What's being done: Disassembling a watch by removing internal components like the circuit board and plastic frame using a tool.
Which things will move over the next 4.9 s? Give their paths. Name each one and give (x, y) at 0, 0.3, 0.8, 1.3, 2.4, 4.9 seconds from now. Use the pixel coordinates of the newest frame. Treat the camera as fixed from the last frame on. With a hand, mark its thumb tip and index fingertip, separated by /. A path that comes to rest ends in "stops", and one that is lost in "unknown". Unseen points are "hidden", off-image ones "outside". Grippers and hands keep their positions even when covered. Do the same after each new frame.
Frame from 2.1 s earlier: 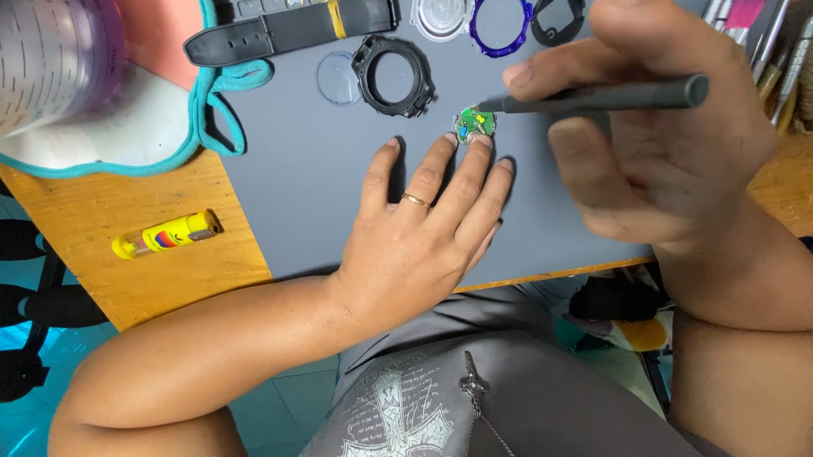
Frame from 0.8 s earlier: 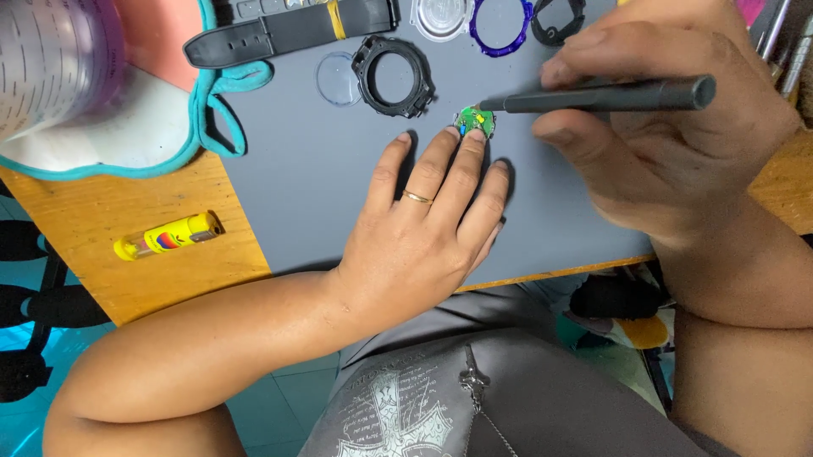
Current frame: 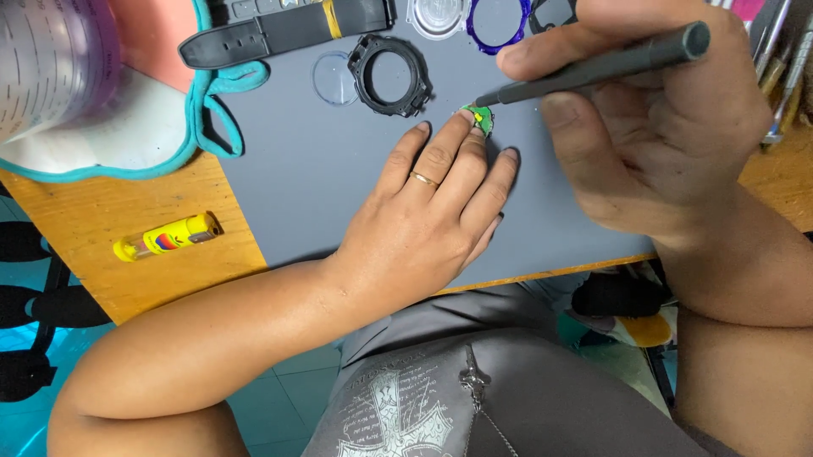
black precision screwdriver: (592, 71) (589, 90) (587, 93) (583, 106) (593, 69) hidden
left hand: (494, 202)/(507, 153) (495, 201)/(505, 156) (494, 201)/(506, 157) (495, 204)/(505, 157) (495, 208)/(499, 161) (551, 52)/outside
right hand: (563, 88)/(597, 20) (537, 114)/(566, 47) (536, 116)/(589, 27) (518, 122)/(557, 53) (538, 102)/(584, 13) unknown

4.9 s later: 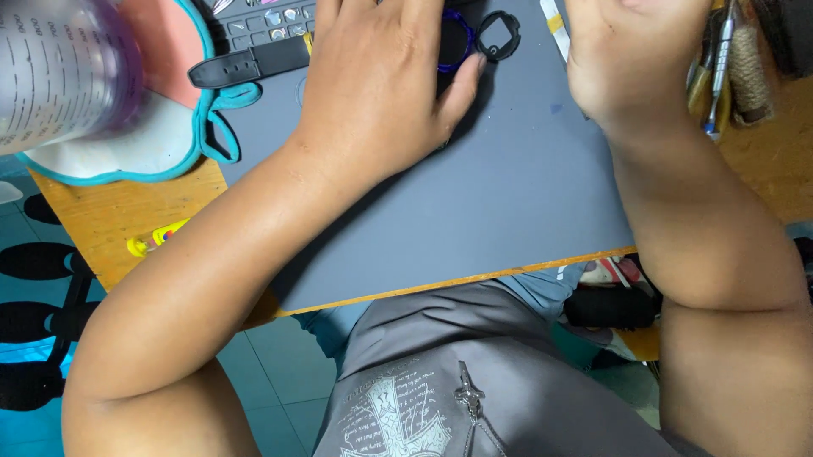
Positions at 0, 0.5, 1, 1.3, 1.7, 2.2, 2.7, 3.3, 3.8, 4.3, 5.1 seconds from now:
black precision screwdriver: hidden hidden (526, 26) (501, 73) (494, 89) (493, 101) (459, 119) (469, 114) (471, 114) (469, 116) (471, 96)
left hand: (475, 62)/outside (466, 67)/outside (463, 205)/(447, 151) (449, 194)/(436, 129) (444, 191)/(431, 129) stops

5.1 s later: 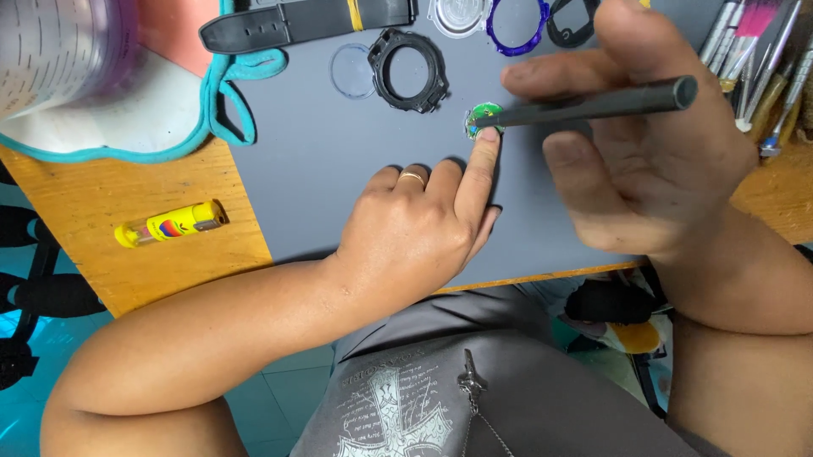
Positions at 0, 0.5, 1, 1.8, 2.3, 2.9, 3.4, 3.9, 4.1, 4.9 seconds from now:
black precision screwdriver: (584, 107) (582, 104) (590, 103) (589, 95) (579, 116) (589, 112) (615, 85) (636, 63) (584, 92) (528, 137)
metal tweezers with yellow band: (646, 7) (646, 7) (646, 7) (646, 7) (646, 7) (646, 7) (646, 7) (598, 66) (556, 114) (496, 144)
left hand: (492, 203)/(487, 133) (491, 204)/(489, 134) (489, 202)/(489, 133) (491, 203)/(490, 134) (490, 203)/(488, 134) (492, 203)/(487, 136) (493, 208)/(492, 139) (488, 206)/(487, 138) (487, 208)/(483, 138) (486, 208)/(473, 157)
right hand: (562, 145)/(618, 18) (550, 126)/(586, 47) (561, 123)/(600, 37) (559, 116)/(597, 38) (545, 137)/(581, 66) (551, 137)/(607, 40) (658, 46)/(701, 24) (581, 84)/(600, 66) (515, 113)/(540, 93) (469, 147)/(491, 133)

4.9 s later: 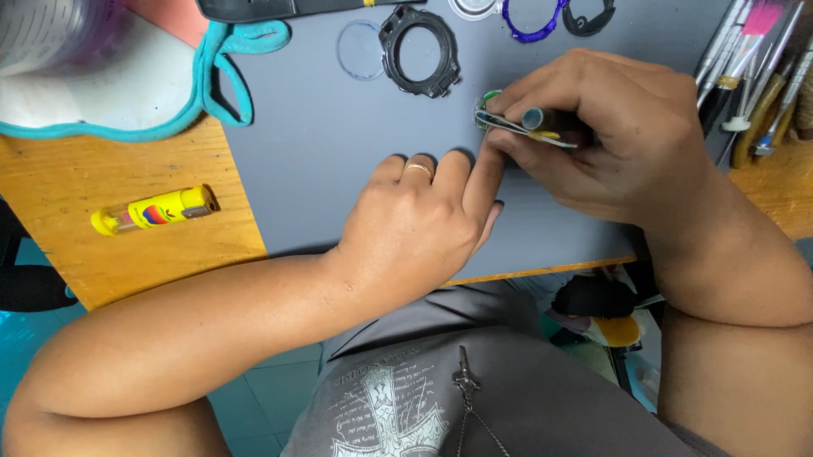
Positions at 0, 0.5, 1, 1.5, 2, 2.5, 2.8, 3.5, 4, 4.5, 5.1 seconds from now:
black precision screwdriver: (554, 123) (569, 117) (555, 126) (549, 127) (567, 118) (552, 124) (576, 117) hidden hidden hidden (613, 90)
metal tweezers with yellow band: (523, 129) (536, 123) (523, 131) (520, 134) (533, 126) (523, 130) (538, 125) hidden hidden hidden (599, 112)
blue plastic ring frame: (532, 13) (532, 13) (532, 13) (532, 13) (532, 13) (532, 13) (532, 13) (532, 13) (532, 13) (532, 13) (535, 47)
left hand: (495, 200)/(487, 145) (495, 198)/(493, 133) (493, 197)/(486, 146) (494, 199)/(483, 151) (491, 198)/(493, 130) (493, 198)/(488, 141) (493, 200)/(493, 129) (492, 203)/(497, 126) (491, 202)/(494, 127) (488, 203)/(497, 131) (503, 175)/(486, 140)
right hand: (491, 133)/(514, 119) (503, 122)/(519, 112) (490, 131)/(512, 119) (486, 131)/(509, 118) (502, 126)/(517, 112) (491, 130)/(510, 119) (502, 120)/(522, 108) unknown

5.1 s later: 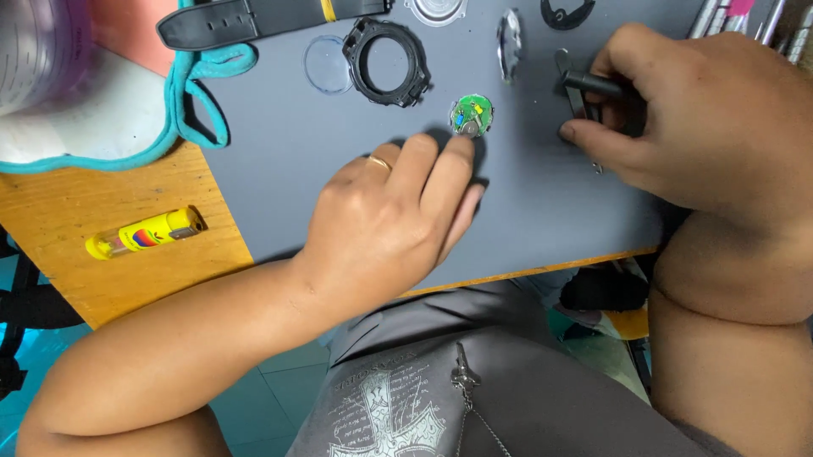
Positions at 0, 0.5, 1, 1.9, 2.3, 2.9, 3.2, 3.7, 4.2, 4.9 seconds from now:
black precision screwdriver: (593, 84) (494, 75) (614, 46) (641, 118) (614, 123) (585, 162) (591, 150) (586, 151) (590, 136) (600, 126)
blue plastic ring frame: (509, 46) (451, 39) (514, 29) stops
left hand: (477, 180)/(457, 146) (467, 154)/(461, 114) (460, 133)/(460, 91) (456, 127)/(457, 81) (455, 127)/(453, 79) (457, 128)/(452, 80) (457, 129)/(455, 79) (455, 129)/(454, 80) (454, 127)/(453, 79) (451, 134)/(463, 92)
right hand: (579, 125)/(609, 86) (512, 68)/(476, 40) (574, 31)/(557, 63) (613, 123)/(591, 93) (580, 142)/(572, 99) (535, 214)/(548, 127) (517, 167)/(550, 106) (550, 184)/(533, 114) (553, 170)/(603, 67) (576, 149)/(620, 79)

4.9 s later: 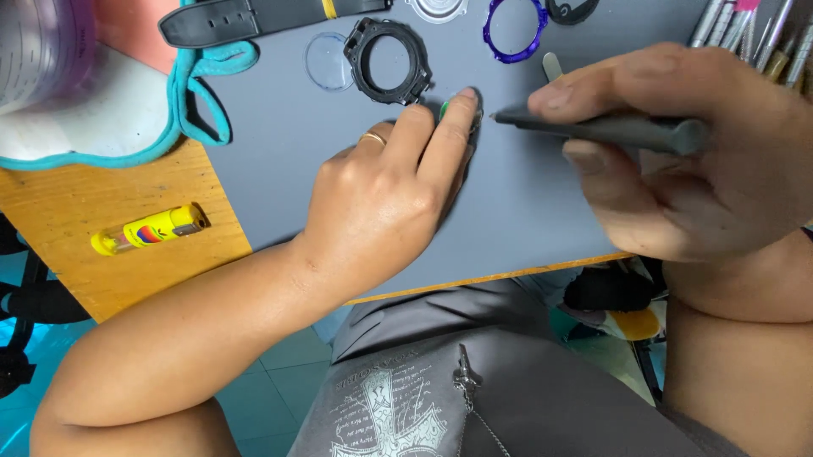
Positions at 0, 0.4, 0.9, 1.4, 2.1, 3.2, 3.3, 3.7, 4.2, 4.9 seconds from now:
black precision screwdriver: (601, 128) (599, 130) (597, 129) (583, 153) (588, 148) (574, 155) (574, 165) (584, 137) (587, 130) (633, 71)
left hand: (451, 135)/(464, 93) (435, 139)/(471, 109) (432, 138)/(468, 109) (438, 138)/(470, 108) (459, 148)/(472, 108) (449, 161)/(471, 109) (457, 156)/(471, 109) (454, 164)/(470, 109) (431, 158)/(468, 111) (423, 163)/(466, 113)
right hand: (577, 151)/(620, 81) (572, 148)/(640, 85) (569, 145)/(637, 86) (538, 177)/(588, 127) (556, 161)/(597, 81) (537, 184)/(573, 85) (519, 199)/(536, 138) (556, 128)/(560, 91) (553, 142)/(582, 66) (604, 90)/(613, 81)

